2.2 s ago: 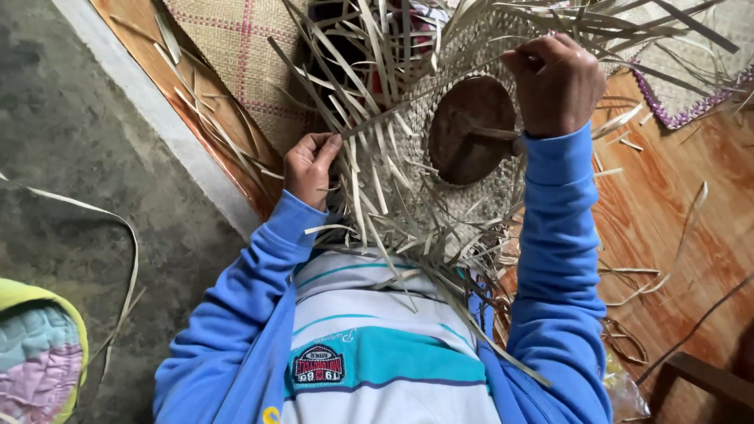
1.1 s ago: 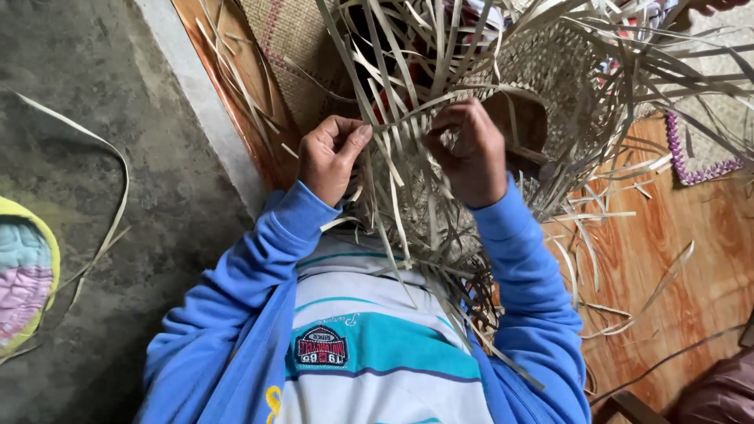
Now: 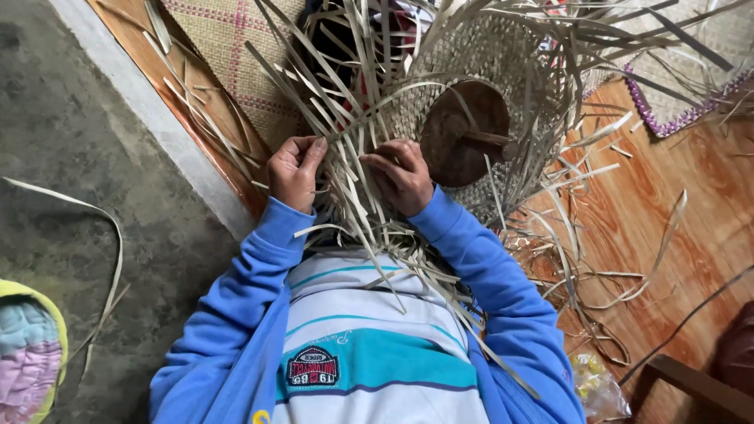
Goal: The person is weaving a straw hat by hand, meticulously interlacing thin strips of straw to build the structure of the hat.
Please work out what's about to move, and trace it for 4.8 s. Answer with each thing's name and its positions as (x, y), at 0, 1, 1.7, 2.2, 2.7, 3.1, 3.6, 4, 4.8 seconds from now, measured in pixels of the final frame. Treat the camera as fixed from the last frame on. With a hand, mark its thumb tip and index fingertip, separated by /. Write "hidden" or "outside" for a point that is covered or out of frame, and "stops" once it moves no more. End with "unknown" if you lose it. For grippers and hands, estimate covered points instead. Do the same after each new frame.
left hand: (324, 139)/(322, 143) (323, 139)/(322, 143) (328, 139)/(328, 144) (328, 141)/(333, 142) (336, 148)/(337, 140) (333, 142)/(338, 139) (336, 150)/(338, 136) (336, 136)/(341, 133) (351, 137)/(348, 128)
right hand: (371, 160)/(363, 154) (372, 168)/(359, 163) (367, 141)/(364, 121) (337, 151)/(335, 146) (339, 143)/(336, 135) (347, 164)/(334, 156) (335, 125)/(332, 119) (349, 146)/(340, 144) (349, 120)/(342, 104)

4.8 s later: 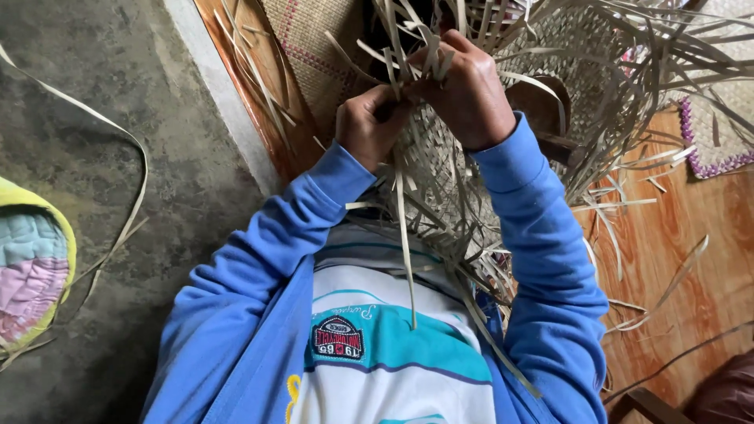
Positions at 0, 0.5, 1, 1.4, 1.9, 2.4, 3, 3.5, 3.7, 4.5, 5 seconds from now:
woven straw hat on wooden form: (516, 125) (514, 122) (517, 125) (514, 129) (520, 129) (522, 128) (521, 128) (520, 127) (516, 131) (529, 135) (530, 157)
left hand: (411, 109)/(410, 98) (413, 101)/(413, 104) (423, 104)/(421, 92) (422, 99)/(422, 101) (423, 93)/(422, 90) (429, 93)/(423, 94) (442, 100)/(431, 95) (429, 93)/(428, 90) (430, 93)/(427, 94) (437, 111)/(430, 102) (437, 103)/(426, 92)
right hand: (415, 90)/(414, 71) (425, 116)/(416, 105) (425, 94)/(424, 84) (436, 97)/(431, 100) (439, 90)/(436, 89) (452, 99)/(444, 95) (431, 103)/(443, 114) (446, 86)/(457, 93) (442, 129)/(447, 129) (432, 142)/(428, 146) (486, 211)/(481, 217)

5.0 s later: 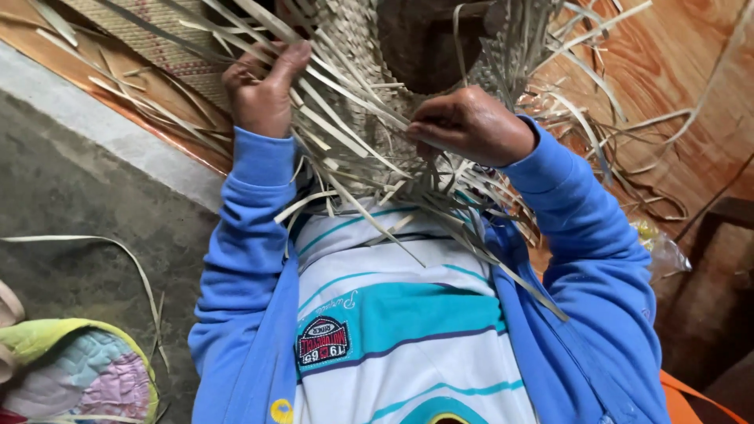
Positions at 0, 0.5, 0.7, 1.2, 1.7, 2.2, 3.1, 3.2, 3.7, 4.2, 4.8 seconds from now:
woven straw hat on wooden form: (424, 47) (426, 41) (419, 29) (405, 25) (405, 25) (405, 25) (405, 25) (405, 25) (405, 25) (405, 25) (392, 31)
long loose straw strip: (383, 115) (419, 126) (435, 119) (443, 138) (455, 132) (448, 129) (399, 166) (393, 166) (250, 116) (256, 114) (294, 46)
left hand: (303, 54)/(286, 50) (304, 51)/(291, 47) (289, 46)/(282, 43) (315, 159)/(271, 171) (434, 139)/(431, 150) (435, 145)/(436, 148) (391, 196)/(393, 202) (362, 190)/(369, 191) (162, 208)/(156, 202) (157, 121)/(161, 109) (267, 90)/(259, 91)
right hand: (412, 135)/(415, 142) (457, 142)/(452, 147) (456, 132)/(451, 130) (456, 139)/(452, 144) (454, 147)/(451, 154) (442, 142)/(444, 153) (404, 185)/(383, 176) (402, 167)/(382, 164) (317, 43)/(312, 33) (288, 74)/(286, 64) (294, 26)/(300, 20)

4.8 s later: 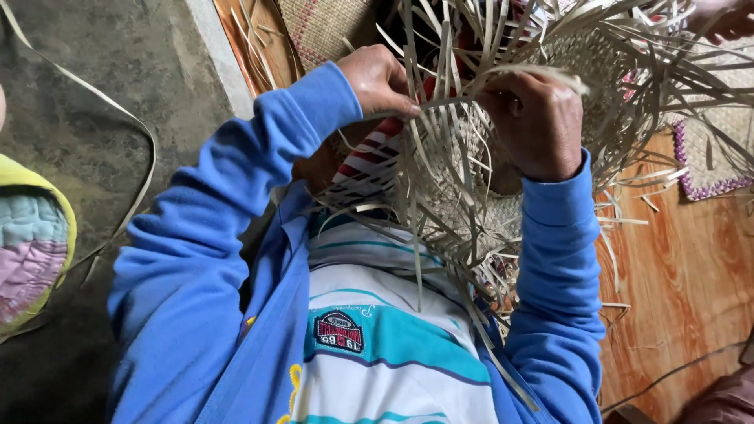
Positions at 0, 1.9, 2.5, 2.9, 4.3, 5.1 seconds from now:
woven straw hat on wooden form: (521, 144) (545, 148) (538, 151) stops
long loose straw strip: (445, 102) outside (624, 342) stops
right hand: (480, 94)/(488, 94) outside (543, 139)/(546, 111) (455, 147)/(454, 140) (460, 125)/(456, 130) (371, 162)/(366, 146)

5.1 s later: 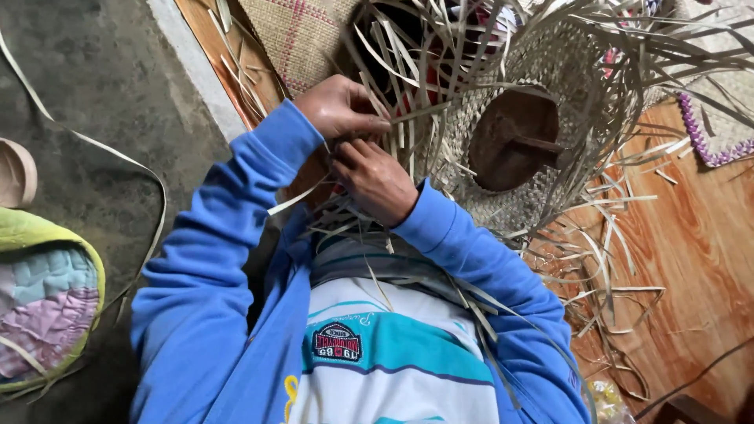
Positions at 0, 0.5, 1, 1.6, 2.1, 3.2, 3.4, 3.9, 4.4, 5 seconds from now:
left hand: (383, 130)/(381, 123) (377, 134)/(383, 129) (386, 130)/(396, 125) (389, 130)/(385, 120) (388, 128)/(386, 120) stops
right hand: (341, 176)/(334, 160) (406, 124)/(399, 115) (405, 118)/(405, 110) (401, 116)/(406, 112) (403, 112)/(408, 111) (449, 123)/(467, 91) (404, 131)/(400, 113) (395, 139)/(393, 138) (392, 126)/(390, 125) (395, 146)/(393, 143)

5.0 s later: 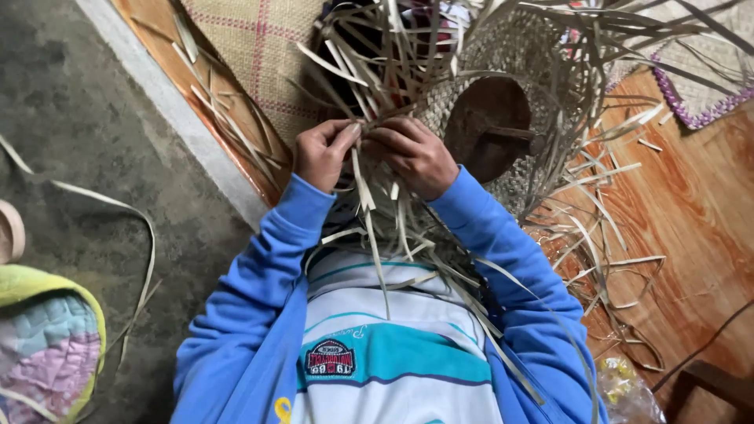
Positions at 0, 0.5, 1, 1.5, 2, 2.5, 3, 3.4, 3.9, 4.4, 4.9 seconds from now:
left hand: (361, 129)/(362, 131) (372, 132)/(370, 137) (373, 130)/(373, 121) (394, 137)/(389, 121) (381, 120)/(382, 115) (392, 124)/(392, 118) (387, 115)/(381, 114) (393, 114)/(388, 118) (396, 120)/(396, 117) (394, 121)/(392, 113) (386, 110)/(387, 110)
right hand: (368, 152)/(368, 149) (374, 124)/(370, 119) (374, 132)/(378, 119) (389, 101)/(386, 98) (391, 131)/(389, 127) (381, 103)/(382, 102) (397, 132)/(393, 126) (407, 126)/(397, 135) (402, 97)/(400, 90) (389, 96)/(383, 81) (389, 101)/(399, 101)

